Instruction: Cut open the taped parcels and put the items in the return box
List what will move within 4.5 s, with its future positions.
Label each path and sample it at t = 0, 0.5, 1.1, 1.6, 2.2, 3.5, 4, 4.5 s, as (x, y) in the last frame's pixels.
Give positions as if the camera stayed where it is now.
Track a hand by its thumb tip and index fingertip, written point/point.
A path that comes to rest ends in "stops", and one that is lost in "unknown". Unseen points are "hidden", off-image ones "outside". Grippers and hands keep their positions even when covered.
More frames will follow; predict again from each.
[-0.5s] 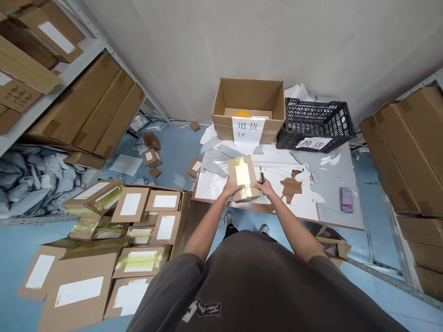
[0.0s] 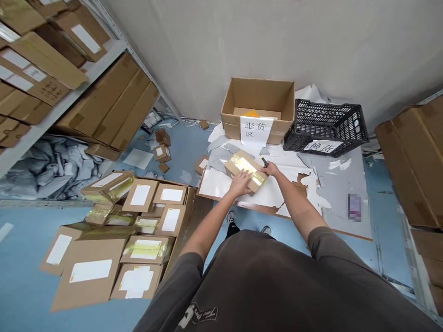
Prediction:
black and yellow utility knife: (265, 163) (274, 174) (271, 169) (272, 185) (272, 197) (278, 187) (290, 197) (289, 190)
left hand: (252, 190)/(252, 173) (248, 187)/(255, 180) (251, 192)/(258, 180) (251, 194)/(257, 179) (252, 194)/(258, 177) (256, 179)/(257, 171) stops
right hand: (257, 171)/(264, 167) (261, 175)/(269, 175) (261, 174)/(268, 172) (268, 189)/(273, 191) (269, 197)/(274, 200) (274, 189)/(275, 187) (295, 191)/(289, 195) (283, 188)/(283, 187)

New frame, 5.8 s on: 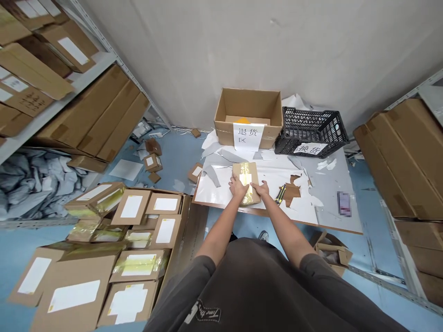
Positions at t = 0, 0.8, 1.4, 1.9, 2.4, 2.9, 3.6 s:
left hand: (249, 183)/(235, 172) (228, 189)/(228, 179) (243, 195)/(238, 187) (243, 210)/(240, 191) (244, 210)/(238, 190) stops
right hand: (252, 183)/(261, 180) (249, 183)/(255, 174) (257, 188)/(259, 193) (252, 184)/(248, 176) (244, 177)/(238, 165) (234, 183)/(236, 175) (236, 190)/(236, 174)

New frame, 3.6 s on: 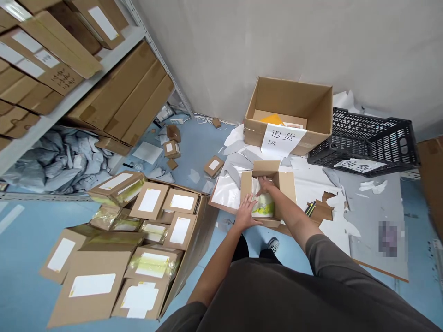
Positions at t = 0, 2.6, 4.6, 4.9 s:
small taped cardboard parcel: (267, 195) (242, 185) (236, 184) (236, 184)
white and green picture book: (263, 199) (300, 205) (281, 203) (281, 202)
translucent plastic bag: (261, 196) (289, 201) (264, 197) (266, 199)
left hand: (262, 224)/(259, 203) (224, 197)/(211, 183) (259, 205)/(257, 203) (273, 212)/(271, 207)
right hand: (257, 198)/(257, 179) (307, 199)/(306, 193) (287, 217)/(291, 209) (284, 221)/(287, 211)

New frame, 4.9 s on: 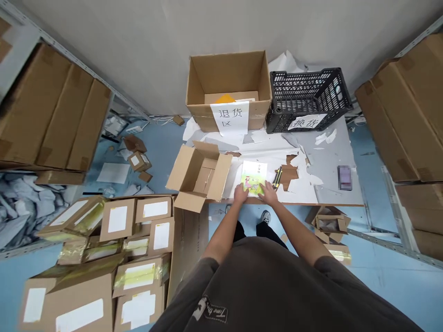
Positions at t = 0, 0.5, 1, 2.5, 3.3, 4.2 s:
white and green picture book: (253, 178) (252, 179) (256, 178) (253, 159) (263, 155) (269, 153)
left hand: (247, 189)/(244, 186) (244, 183)/(242, 181) (252, 188)/(249, 181) (246, 188)/(239, 160) (267, 186)/(258, 162) (263, 178)/(255, 150)
right hand: (259, 194)/(260, 184) (259, 195)/(259, 185) (262, 186)/(268, 175) (272, 181)/(273, 163) (269, 189)/(269, 169) (298, 173)/(294, 160)

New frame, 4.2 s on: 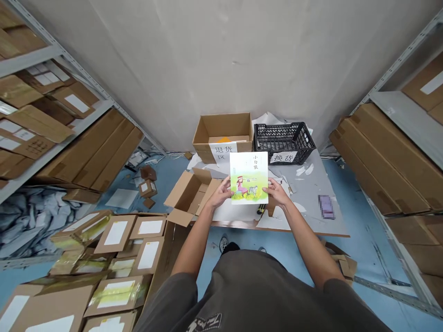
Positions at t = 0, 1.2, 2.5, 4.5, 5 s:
small taped cardboard parcel: (192, 196) (192, 196) (192, 196) (203, 197) (243, 183)
white and green picture book: (249, 177) (233, 139) stops
translucent plastic bag: (237, 211) (237, 211) (240, 206) (205, 201) (239, 192)
left hand: (235, 191)/(233, 172) (218, 126)/(214, 123) (232, 205)/(226, 197) unknown
right hand: (261, 188)/(262, 180) (244, 126)/(247, 125) (246, 205)/(247, 198) (206, 218)/(207, 212) (244, 213)/(245, 213)

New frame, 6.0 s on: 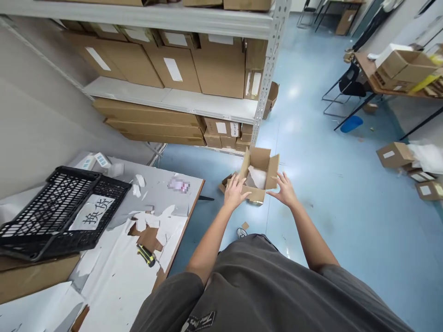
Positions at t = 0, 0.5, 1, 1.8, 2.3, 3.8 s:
small taped cardboard parcel: (258, 174) (251, 200) stops
translucent plastic bag: (257, 177) (244, 202) hidden hidden hidden hidden
left hand: (248, 191)/(245, 180) (208, 199)/(199, 188) outside unknown
right hand: (267, 190)/(269, 178) (234, 187)/(230, 173) (147, 281)/(124, 276) unknown

